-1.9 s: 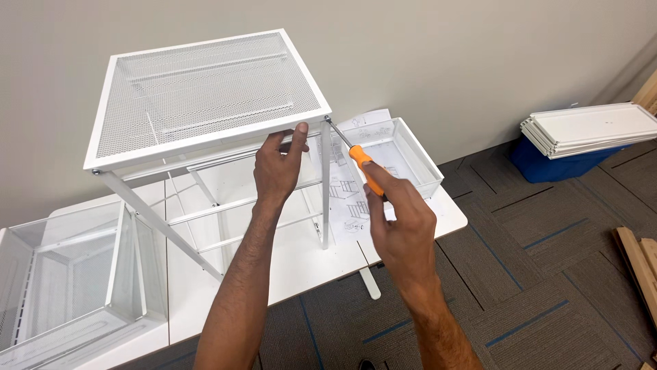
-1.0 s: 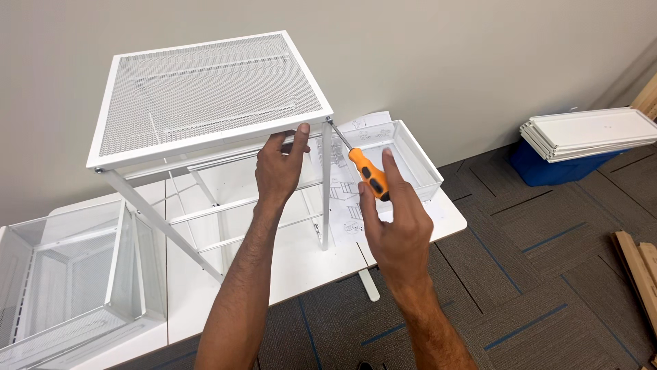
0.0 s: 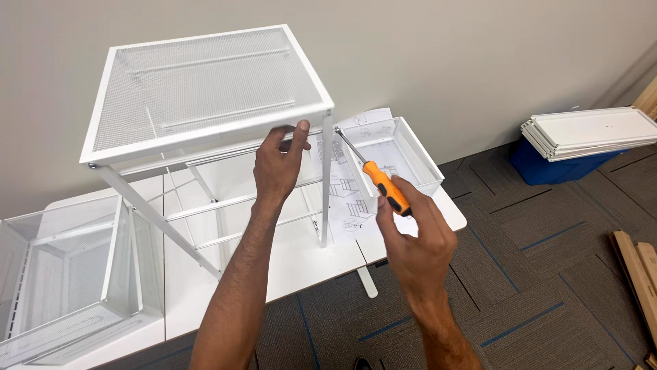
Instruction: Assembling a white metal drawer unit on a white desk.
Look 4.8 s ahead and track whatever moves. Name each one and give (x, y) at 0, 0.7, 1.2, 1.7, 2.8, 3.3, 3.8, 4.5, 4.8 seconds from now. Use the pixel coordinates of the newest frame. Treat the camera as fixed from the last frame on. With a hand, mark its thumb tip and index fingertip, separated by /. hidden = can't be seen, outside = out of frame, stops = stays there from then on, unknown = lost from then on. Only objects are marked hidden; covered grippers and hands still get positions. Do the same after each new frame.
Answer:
orange-handled screwdriver: (375, 174) (389, 232) (378, 235) (389, 234) (215, 263) (81, 239) (77, 228) (67, 229) (76, 229)
small metal screw: (338, 129) (361, 214) (351, 232) hidden hidden hidden hidden hidden hidden
left hand: (305, 122)/(304, 135) (331, 228)/(331, 225) (350, 238)/(350, 230) (352, 236)/(350, 227) (117, 224)/(108, 202) (126, 193)/(122, 165) (130, 190)/(123, 161) (132, 192)/(129, 161) (134, 193)/(130, 163)
right hand: (383, 201)/(395, 177) (394, 244)/(399, 237) (384, 240)/(386, 236) (400, 235)/(398, 239) (219, 292)/(236, 267) (94, 266)/(91, 250) (89, 260)/(79, 234) (82, 256)/(68, 233) (82, 262)/(84, 232)

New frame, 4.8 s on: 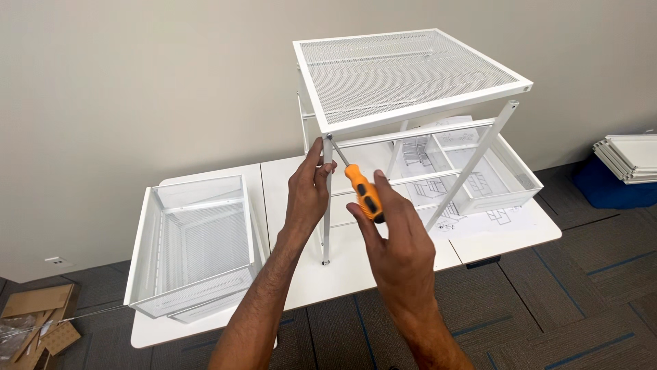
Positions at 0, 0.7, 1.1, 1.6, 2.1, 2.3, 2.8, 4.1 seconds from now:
right hand: (351, 209)/(372, 181) (354, 203)/(349, 180) (352, 198)/(377, 161) (349, 198)/(348, 173) (364, 198)/(353, 168) (358, 193)/(372, 168) (352, 194)/(353, 170) (367, 196)/(351, 173)

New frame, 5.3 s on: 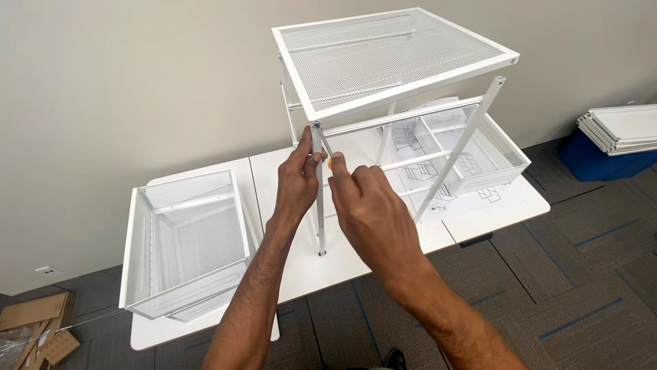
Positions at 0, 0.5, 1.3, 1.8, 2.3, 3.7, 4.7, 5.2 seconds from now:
orange-handled screwdriver: (331, 161) (340, 159) (349, 164) (325, 143) (345, 169) (350, 169) (350, 170) (342, 166)
left hand: (316, 155)/(311, 127) (315, 155)/(309, 127) (316, 155)/(309, 128) (316, 154)/(308, 127) (310, 143)/(313, 125) (305, 117)/(331, 130) (310, 120)/(335, 129) (309, 121)/(335, 128)
right hand: (337, 180)/(335, 157) (362, 172)/(337, 164) (345, 175)/(345, 154) (334, 183)/(328, 150) (337, 177)/(335, 161) (348, 178)/(344, 150) (372, 178)/(347, 156) (346, 190)/(350, 145)

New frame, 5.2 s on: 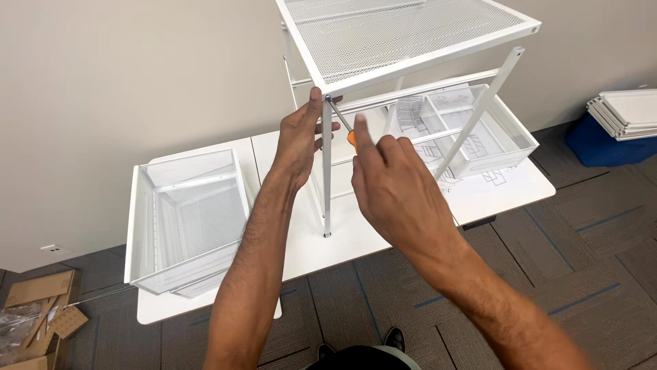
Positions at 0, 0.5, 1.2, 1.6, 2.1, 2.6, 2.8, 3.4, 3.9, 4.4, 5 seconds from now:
orange-handled screwdriver: (351, 137) (354, 142) (377, 148) (397, 172) (491, 137) (510, 104) (512, 98) (514, 85) (437, 161) (425, 156) (415, 151)
white metal drawer frame with mesh top: (390, 92) (390, 92) (390, 92) (397, 85) (415, 79) (435, 82) (443, 86) (462, 75) (433, 84) (418, 98) (399, 115)
small metal screw: (327, 98) (329, 98) (328, 105) (328, 105) (328, 105) (328, 105) (328, 105) (328, 105) (328, 105) (328, 105) (367, 114)
left hand: (317, 90)/(342, 100) (320, 88)/(340, 100) (316, 92)/(335, 97) (315, 100)/(322, 89) (304, 93)/(327, 98) (303, 96)/(330, 103) (318, 102)/(344, 104) (334, 112)/(352, 112) (347, 115)/(357, 121) (354, 112)/(367, 123) (360, 109)/(361, 125)
right hand: (354, 162)/(359, 115) (354, 150)/(358, 131) (375, 162)/(377, 135) (395, 181)/(398, 164) (478, 148)/(472, 136) (506, 112)/(498, 106) (509, 106)/(500, 101) (508, 94)/(504, 91) (440, 174)/(435, 143) (426, 167)/(424, 143) (413, 156)/(422, 170)

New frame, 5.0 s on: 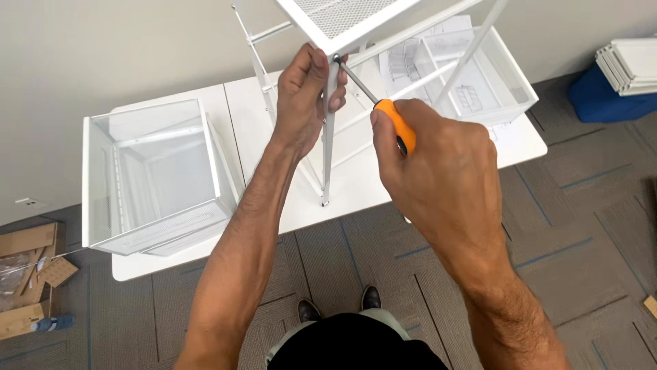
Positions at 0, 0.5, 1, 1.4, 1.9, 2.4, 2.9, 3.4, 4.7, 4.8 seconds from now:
orange-handled screwdriver: (385, 109) (388, 104) (397, 113) (391, 107) (390, 105) (397, 108) (381, 102) (405, 116) (399, 111) (398, 108)
white metal drawer frame with mesh top: (364, 62) (358, 52) (373, 68) (378, 68) (377, 65) (382, 64) (383, 62) (381, 60) (376, 56) (374, 55)
right hand: (381, 116)/(393, 133) (389, 106)/(403, 87) (394, 110)/(376, 120) (384, 112)/(409, 116) (396, 118)/(392, 88) (398, 90)/(413, 129) (391, 118)/(389, 82) (394, 103)/(377, 106) (388, 123)/(396, 101) (393, 117)/(400, 100)

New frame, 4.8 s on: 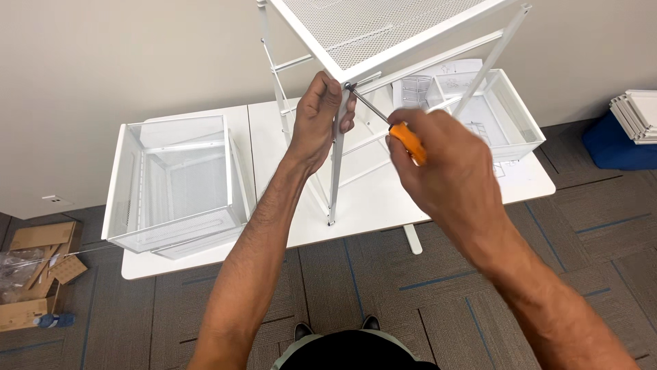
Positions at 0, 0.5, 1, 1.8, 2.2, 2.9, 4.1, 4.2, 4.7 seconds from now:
orange-handled screwdriver: (397, 131) (397, 134) (404, 128) (413, 123) (414, 125) (408, 127) (409, 129) (404, 132) (410, 132)
small metal screw: (348, 86) (349, 88) (353, 87) (356, 87) (355, 91) (358, 87) stops
left hand: (338, 82)/(338, 99) (340, 84)/(338, 101) (343, 82)/(341, 102) (346, 82)/(345, 101) (347, 86)/(355, 99) (349, 85)/(357, 113) (345, 89)/(351, 128) stops
right hand: (392, 138)/(399, 124) (399, 120)/(393, 133) (393, 129)/(401, 113) (406, 130)/(405, 113) (395, 128)/(392, 145) (406, 135)/(399, 114) (397, 130)/(398, 128) (398, 141)/(407, 122) (406, 139)/(412, 105)

